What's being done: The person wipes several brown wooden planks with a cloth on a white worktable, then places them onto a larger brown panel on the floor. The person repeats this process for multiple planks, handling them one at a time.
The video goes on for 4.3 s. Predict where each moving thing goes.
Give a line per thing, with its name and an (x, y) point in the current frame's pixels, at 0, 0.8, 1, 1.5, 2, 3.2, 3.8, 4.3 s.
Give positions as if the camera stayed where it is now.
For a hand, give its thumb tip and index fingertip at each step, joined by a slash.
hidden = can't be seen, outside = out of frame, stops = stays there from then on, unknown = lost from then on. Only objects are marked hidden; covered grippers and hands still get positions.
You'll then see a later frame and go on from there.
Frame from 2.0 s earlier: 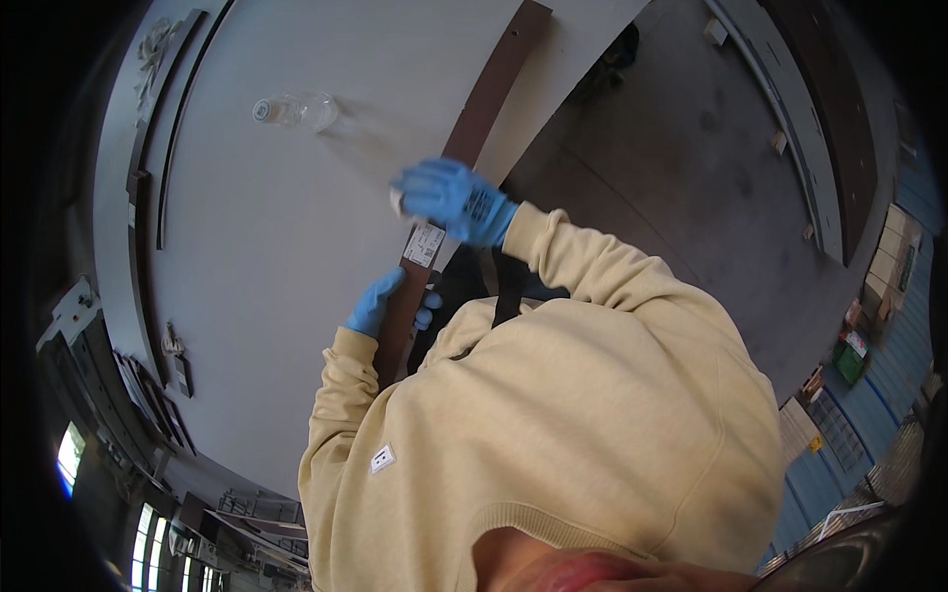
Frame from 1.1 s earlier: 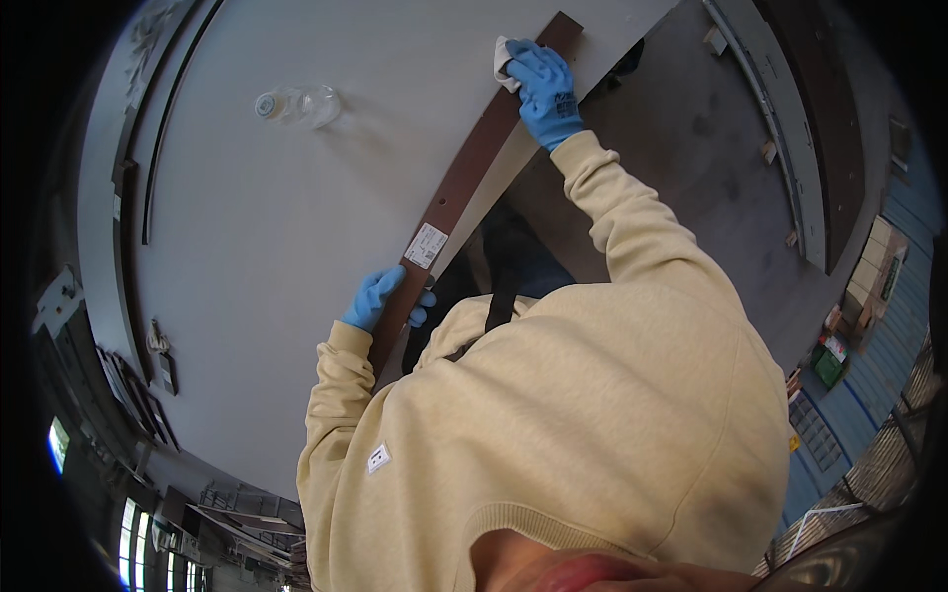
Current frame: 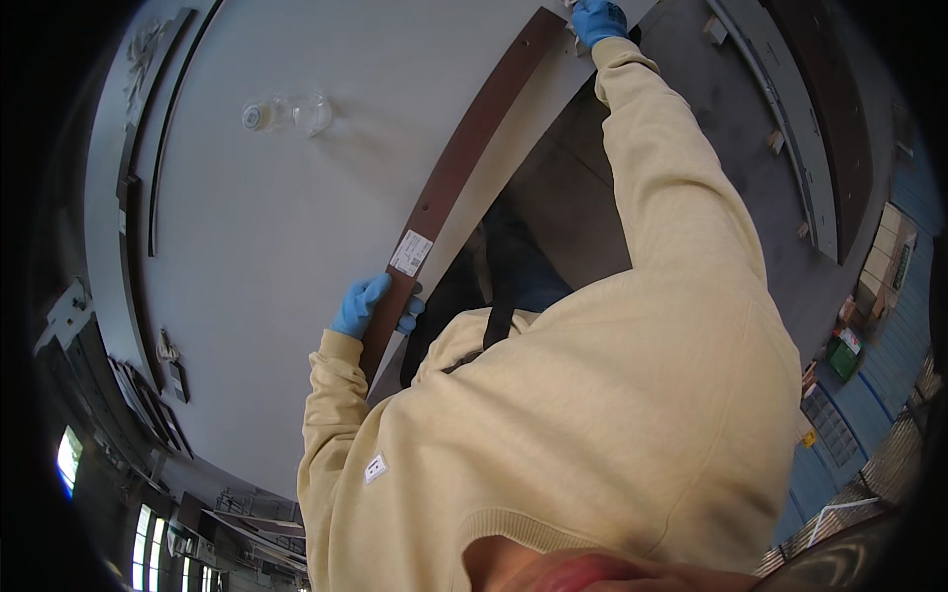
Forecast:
narrow brown wooden plank: (440, 194) (442, 187) (441, 187) (435, 188) (434, 174) (424, 175) (387, 299) (256, 497)
white wiping cloth: (575, 30) (452, 126) (495, 65) (481, 76) (424, 121) outside (258, 238) (298, 340)
left hand: (384, 275)/(410, 280) (385, 270)/(411, 274) (385, 263)/(411, 268) (385, 262)/(411, 265) (389, 251)/(415, 258) (399, 311)/(411, 302) (318, 323)/(312, 257) outside
right hand: outside/(567, 1) (488, 151)/(472, 148) (511, 96)/(500, 90) (499, 95)/(480, 81) (456, 133)/(433, 127) outside (326, 198)/(273, 174) (256, 452)/(251, 443)

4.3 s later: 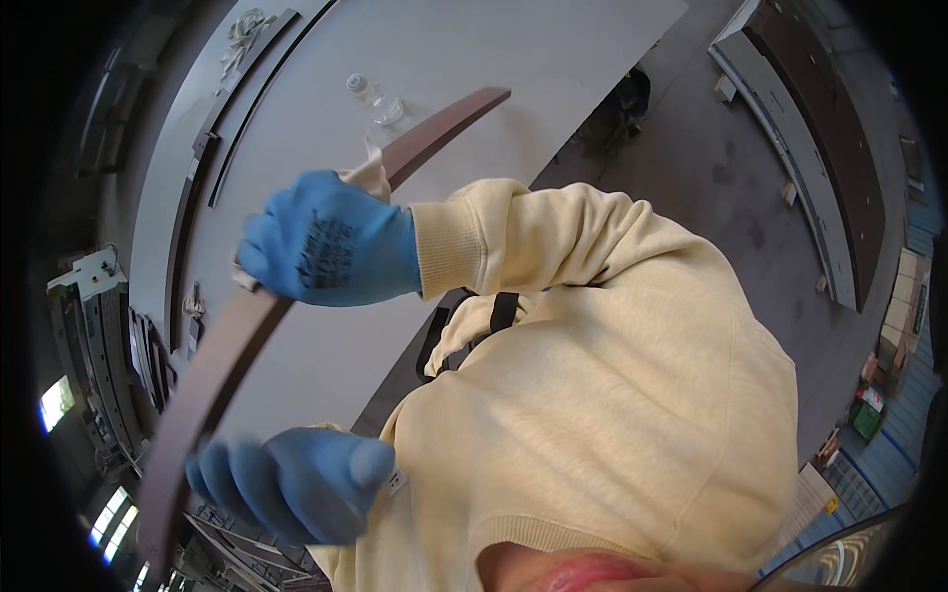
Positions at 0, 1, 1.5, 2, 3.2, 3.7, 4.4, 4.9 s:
narrow brown wooden plank: (255, 314) (472, 171) (463, 194) (470, 200) (467, 211) (462, 214) (467, 199) (475, 202)
white wiping cloth: (367, 175) (406, 241) (530, 39) (475, 101) (454, 125) (445, 140) (469, 85) (491, 70)
left hand: (367, 434)/(258, 423) (431, 296)/(409, 288) (425, 314)/(406, 306) (432, 322)/(413, 312) (433, 332)/(414, 327) (432, 328)/(412, 319) (437, 320)/(418, 317) (450, 320)/(432, 318)
right hand: (281, 267)/(284, 251) (426, 252)/(404, 247) (536, 34)/(537, 29) (500, 93)/(491, 82) (477, 139)/(468, 124) (457, 170)/(451, 148) (490, 99)/(492, 94) (503, 94)/(509, 96)

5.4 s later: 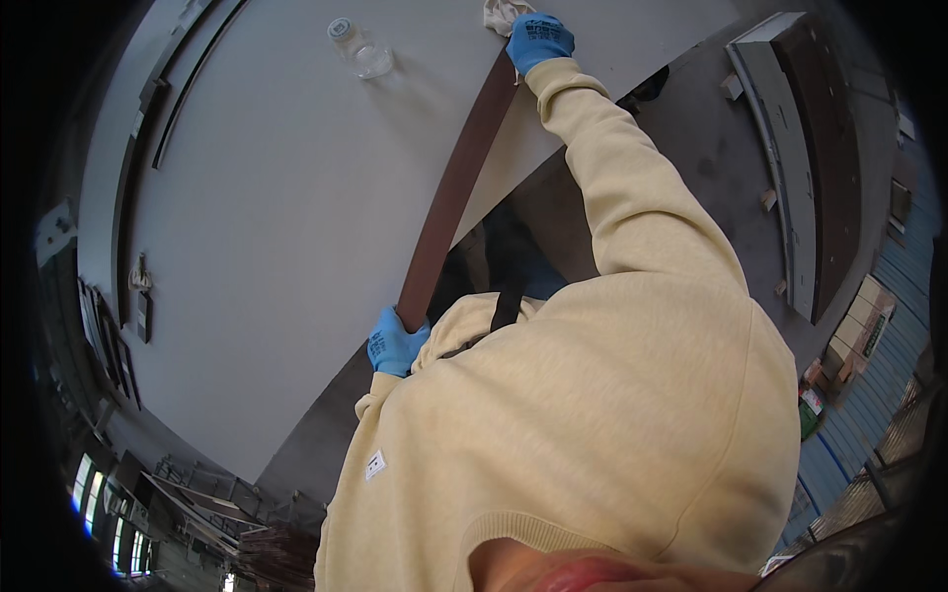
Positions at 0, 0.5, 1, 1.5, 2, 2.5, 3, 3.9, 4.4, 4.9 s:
white wiping cloth: (502, 15) (511, 17) (516, 16) (513, 24) (512, 27) (510, 29) (510, 31) (506, 33) (453, 78) (569, 26)
right hand: (519, 48)/(521, 47) (526, 48)/(528, 45) (530, 34)/(528, 24) (518, 64)/(534, 42) (517, 67)/(532, 35) (514, 66)/(529, 34) (517, 69)/(528, 37) (512, 69)/(528, 37) (483, 119)/(475, 107) outside

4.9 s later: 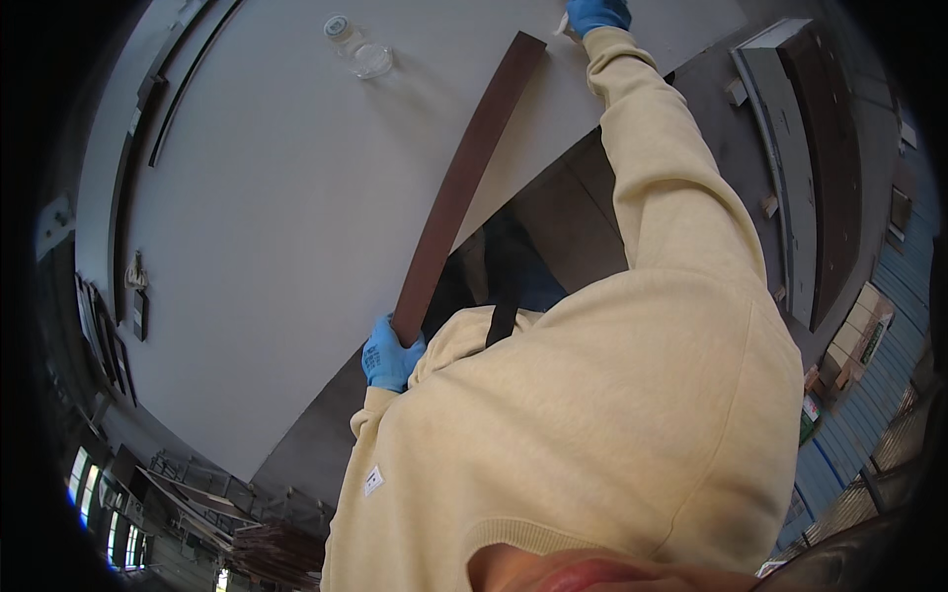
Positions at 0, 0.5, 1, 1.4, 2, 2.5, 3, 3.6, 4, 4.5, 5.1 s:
narrow brown wooden plank: (455, 188) (409, 245) (428, 227) (430, 215) (431, 212) (431, 216) (349, 243) (156, 285) (132, 371) (127, 385) (118, 165)
white wiping cloth: (564, 25) (405, 171) (454, 61) (406, 78) outside (471, 31) (442, 97) (454, 128) (566, 100) (266, 287) (486, 7)
left hand: (419, 333)/(394, 313) (374, 346)/(415, 333) (397, 347)/(424, 339) (392, 345)/(419, 339) (393, 335)/(414, 339) (397, 339)/(415, 340) (359, 427)/(364, 398) (273, 411)/(277, 376) (247, 429)/(248, 395) (230, 423)/(233, 386) (265, 275)/(278, 237)
right hand: outside (474, 206)/(453, 180) (491, 64)/(479, 54) (470, 114)/(449, 98) (529, 20)/(522, 8) (497, 40)/(494, 34) (455, 159)/(445, 133) (479, 163)/(472, 148) (563, 105)/(570, 79) (267, 282)/(261, 282) (512, 42)/(511, 27)

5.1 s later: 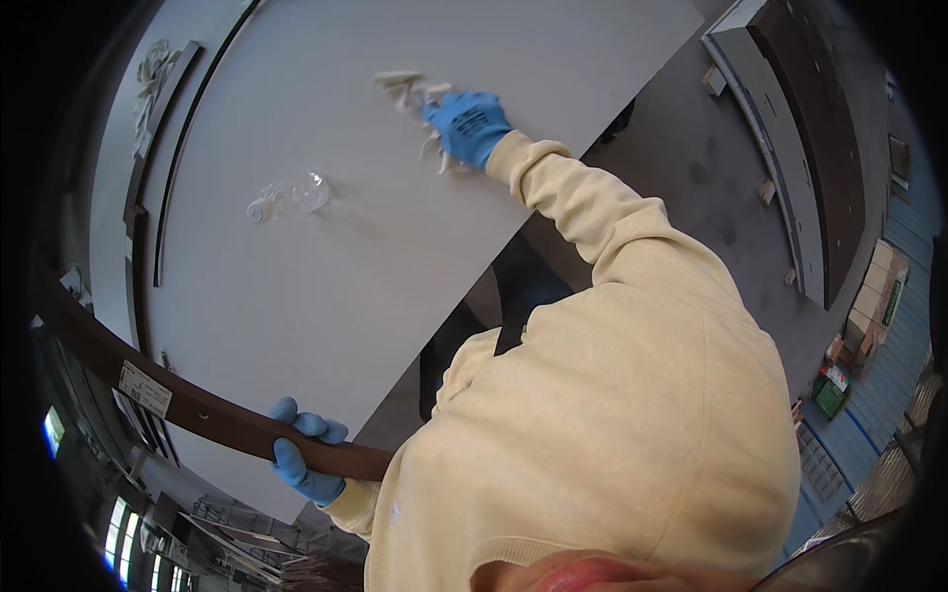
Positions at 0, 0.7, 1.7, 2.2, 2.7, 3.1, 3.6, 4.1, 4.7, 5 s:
narrow brown wooden plank: (148, 389) (99, 234) outside outside (465, 3) outside (814, 103) (838, 87) (824, 29) (817, 27)
white wiping cloth: (413, 96) (516, 21) (703, 4) (706, 5) outside (480, 12) (480, 12) (480, 12) hidden hidden
left hand: (281, 442)/(281, 403) (308, 374)/(312, 312) (568, 46)/(530, 54) (594, 99)/(548, 84) (599, 158)/(583, 136) (634, 129)/(613, 115) (799, 142)/(774, 129) (799, 71)/(804, 43) outside outside
right hand: (448, 129)/(445, 109) (503, 70)/(497, 54) (702, 4)/outside outside outside (616, 68)/(591, 42) (814, 113)/(796, 104) (831, 81)/(820, 79) (817, 21)/(808, 17) (809, 20)/(803, 18)

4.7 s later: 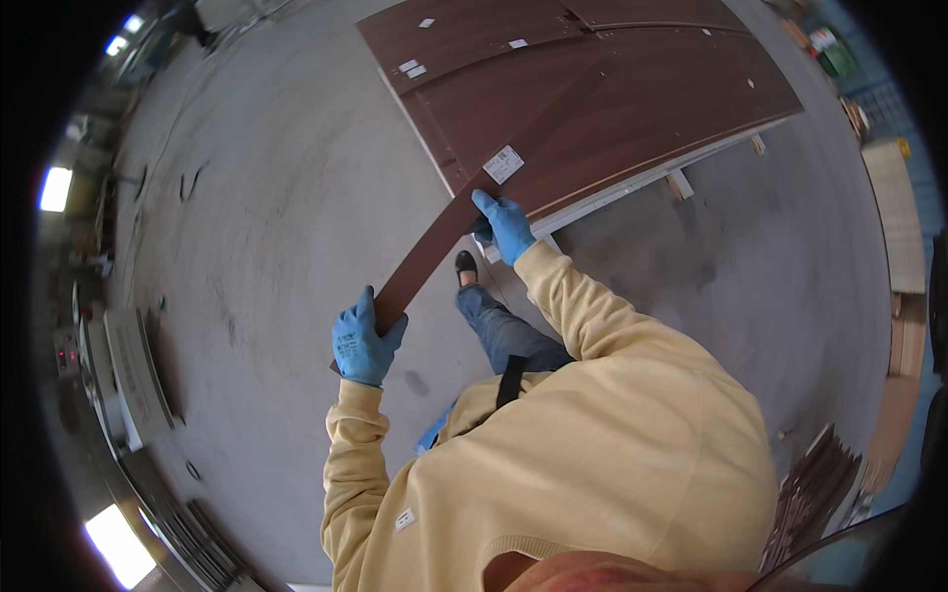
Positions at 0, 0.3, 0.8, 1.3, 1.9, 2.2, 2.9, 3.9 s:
narrow brown wooden plank: (492, 176) (473, 107) (481, 83) (483, 79) (503, 81) (500, 80) (512, 85) (508, 87)
left hand: (403, 321)/(371, 290) (380, 202)/(361, 174) (396, 118)/(388, 107) (423, 109)/(414, 99) (441, 109)/(433, 94) (436, 107)/(425, 92) (412, 119)/(407, 128) (405, 126)/(405, 133)
right hand: (475, 194)/(470, 208) (457, 120)/(455, 130) (468, 90)/(467, 94) (471, 105)/(473, 110) (473, 107)/(475, 112) (472, 108)/(474, 111) (461, 98)/(481, 85) (454, 100)/(474, 87)

